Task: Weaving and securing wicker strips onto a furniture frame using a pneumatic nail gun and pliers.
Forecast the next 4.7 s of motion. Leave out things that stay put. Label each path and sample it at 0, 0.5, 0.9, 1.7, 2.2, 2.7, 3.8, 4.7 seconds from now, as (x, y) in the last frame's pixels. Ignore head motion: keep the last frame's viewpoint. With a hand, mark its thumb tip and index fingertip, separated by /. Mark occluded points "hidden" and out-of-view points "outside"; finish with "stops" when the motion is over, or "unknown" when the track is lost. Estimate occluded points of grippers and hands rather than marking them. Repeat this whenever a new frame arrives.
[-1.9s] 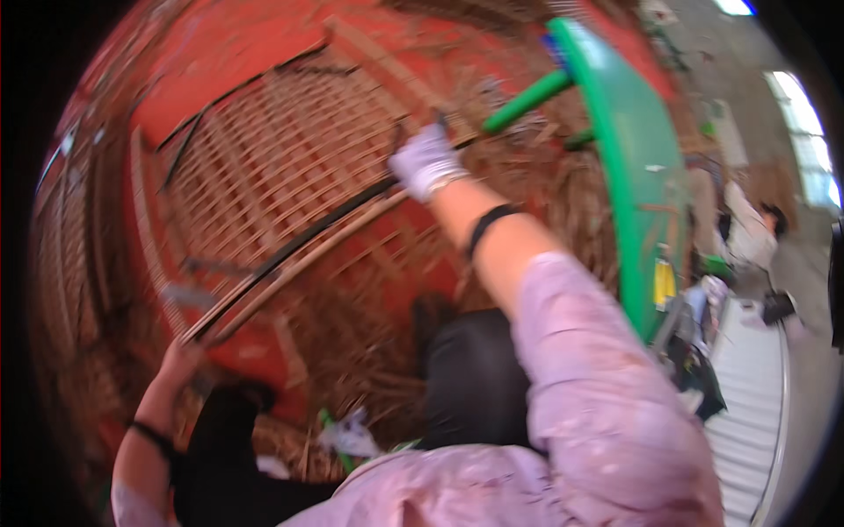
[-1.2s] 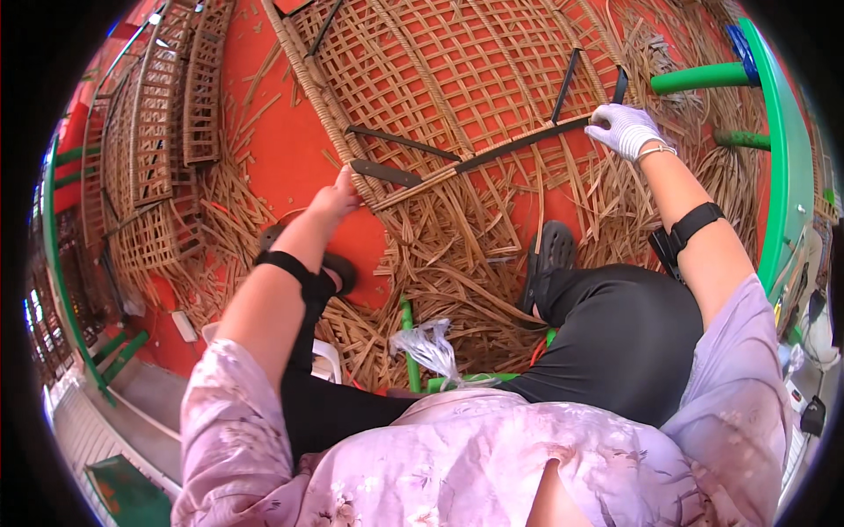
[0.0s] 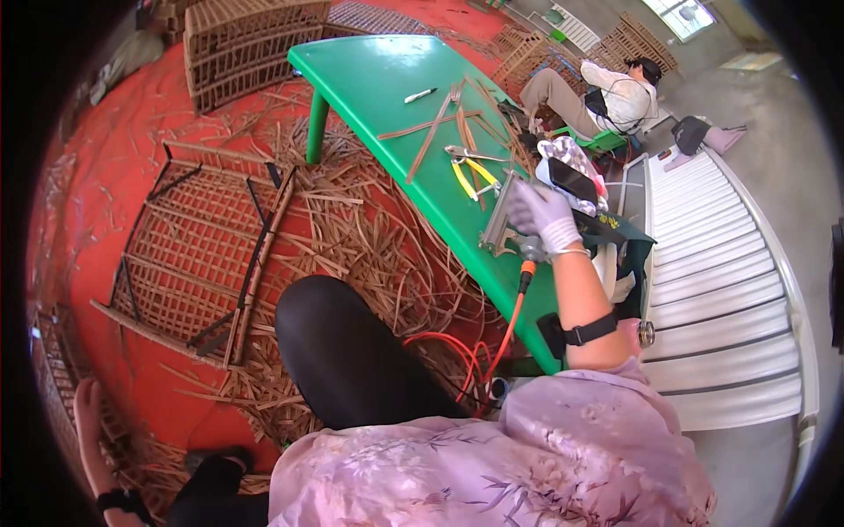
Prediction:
grey pneumatic nail gun with red cap: hidden (534, 194) (528, 192) (539, 112) (104, 204) (235, 351) (230, 340) (228, 343)
left hand: (94, 388)/(95, 382) (128, 496)/(123, 487) (123, 507)/(116, 496) (143, 415)/(137, 404) (133, 436)/(130, 429) (166, 453)/(167, 449) (185, 458)/(188, 455) (185, 457)/(187, 453)
right hand: (517, 182)/(512, 197) (526, 210)/(524, 228) (520, 193)/(513, 206) (534, 127)/(535, 125) (107, 236)/(116, 230) (238, 362)/(245, 354) (235, 352)/(242, 340) (237, 358)/(243, 348)

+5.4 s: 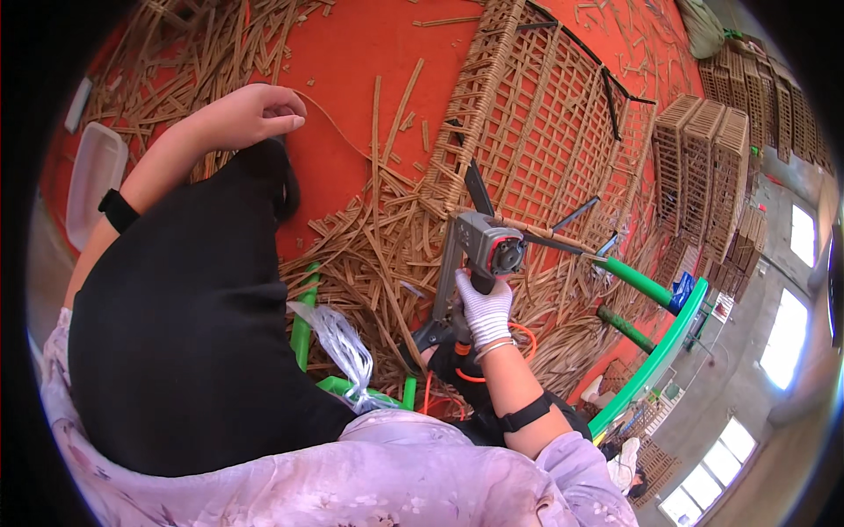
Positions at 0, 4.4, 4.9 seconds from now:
right hand: (457, 274)/(465, 272) (482, 228)/(494, 194) (495, 238)/(519, 222)

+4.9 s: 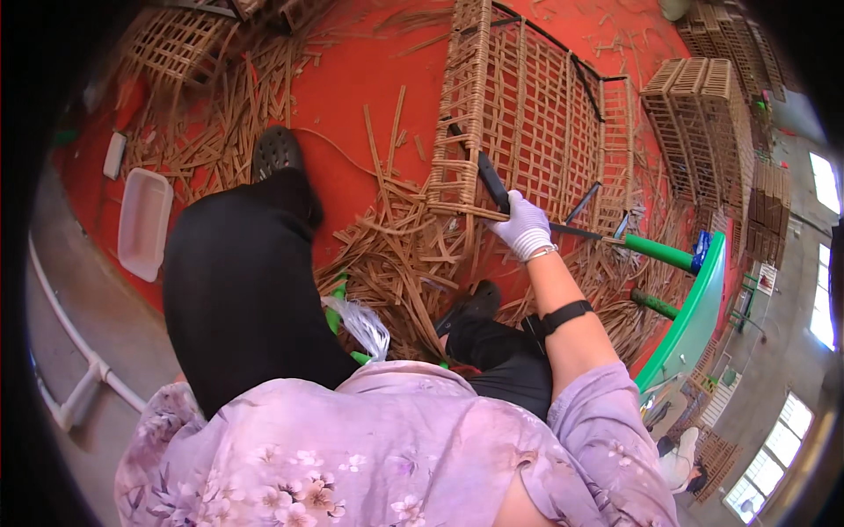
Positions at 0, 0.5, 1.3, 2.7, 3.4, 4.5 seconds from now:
woven wicker furniture frame: (530, 125) (656, 177) (668, 408) (645, 275) (664, 314) (670, 339)
right hand: (488, 222)/(509, 205) (702, 294)/(716, 270) (709, 409)/(715, 382) (669, 353)/(665, 338) (673, 354)/(664, 338) (677, 359)/(668, 343)

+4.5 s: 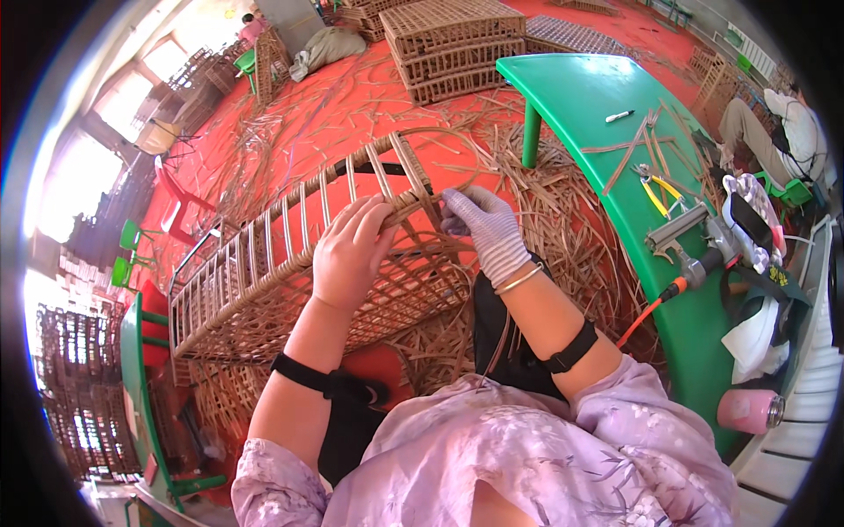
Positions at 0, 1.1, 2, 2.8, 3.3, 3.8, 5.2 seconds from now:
woven wicker furniture frame: (323, 263) (294, 287) (292, 295) (291, 299) (262, 310) (268, 299) (268, 312)
left hand: (391, 228)/(385, 206) (361, 244)/(344, 221) (362, 241)/(351, 227) (296, 280)/(275, 254) (201, 360)/(192, 354) (203, 356)/(198, 352) (192, 371)/(190, 367)
right hand: (449, 191)/(442, 199) (404, 235)/(405, 211) (403, 226)/(394, 215) (401, 218)/(378, 190) (326, 266)/(291, 240) (278, 295)/(249, 262) (277, 300)/(256, 275)

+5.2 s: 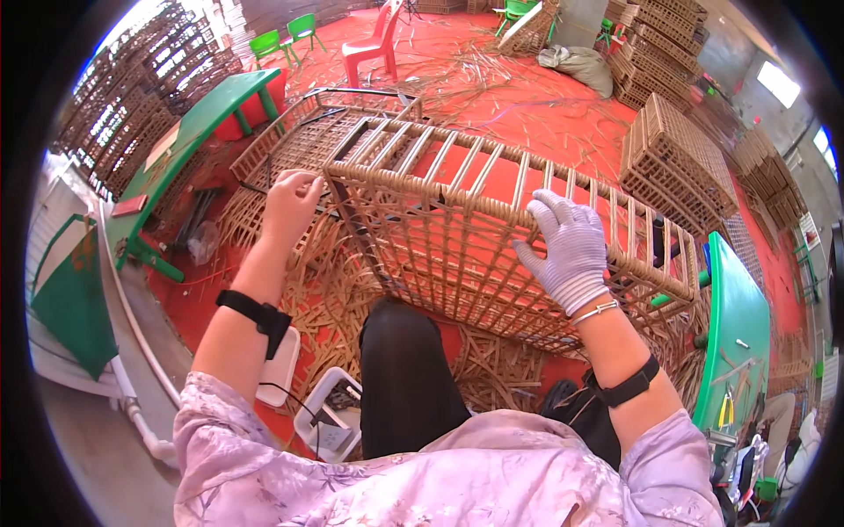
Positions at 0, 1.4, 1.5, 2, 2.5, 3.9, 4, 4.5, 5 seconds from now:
woven wicker furniture frame: (494, 237) (510, 235) (508, 237) (511, 237) (517, 242) (533, 248) (537, 250) (551, 252) (569, 261)
left hand: (320, 185)/(319, 178) (348, 190)/(334, 202) (346, 193)/(333, 206) (334, 202)/(321, 216) (358, 193)/(356, 166) (505, 232)/(525, 197) (515, 239)/(538, 207) (513, 230)/(541, 210) (541, 243)/(560, 204)
right hand: (524, 243)/(536, 208) (517, 240)/(531, 211) (514, 239)/(529, 212) (513, 244)/(529, 215) (517, 244)/(529, 205) (588, 261)/(600, 230) (586, 258)/(599, 227) (582, 253)/(590, 229) (628, 281)/(641, 259)

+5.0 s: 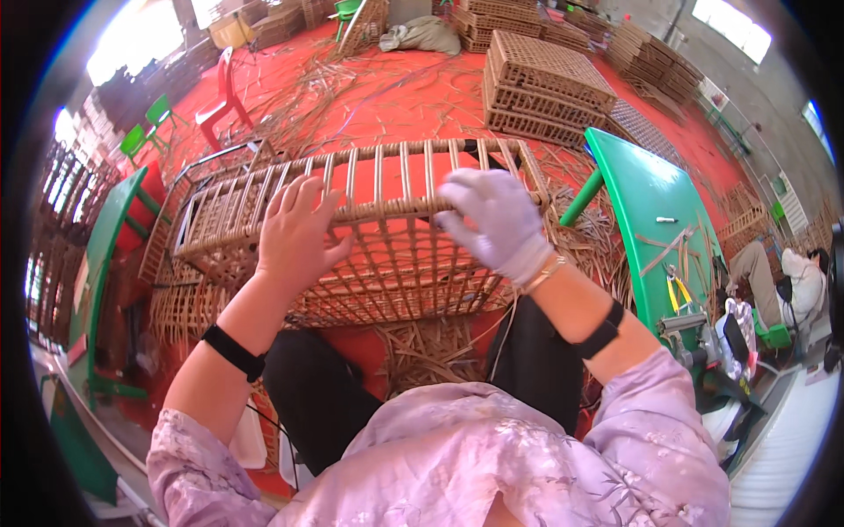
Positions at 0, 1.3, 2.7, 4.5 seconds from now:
woven wicker furniture frame: (372, 235) (355, 239) (320, 242) (367, 225)
left hand: (346, 230)/(340, 189) (340, 223)/(343, 187) (213, 261)/(204, 227) (274, 269)/(263, 230)
right hand: (449, 221)/(448, 193) (524, 207)/(524, 174) (504, 199)/(500, 163) unknown

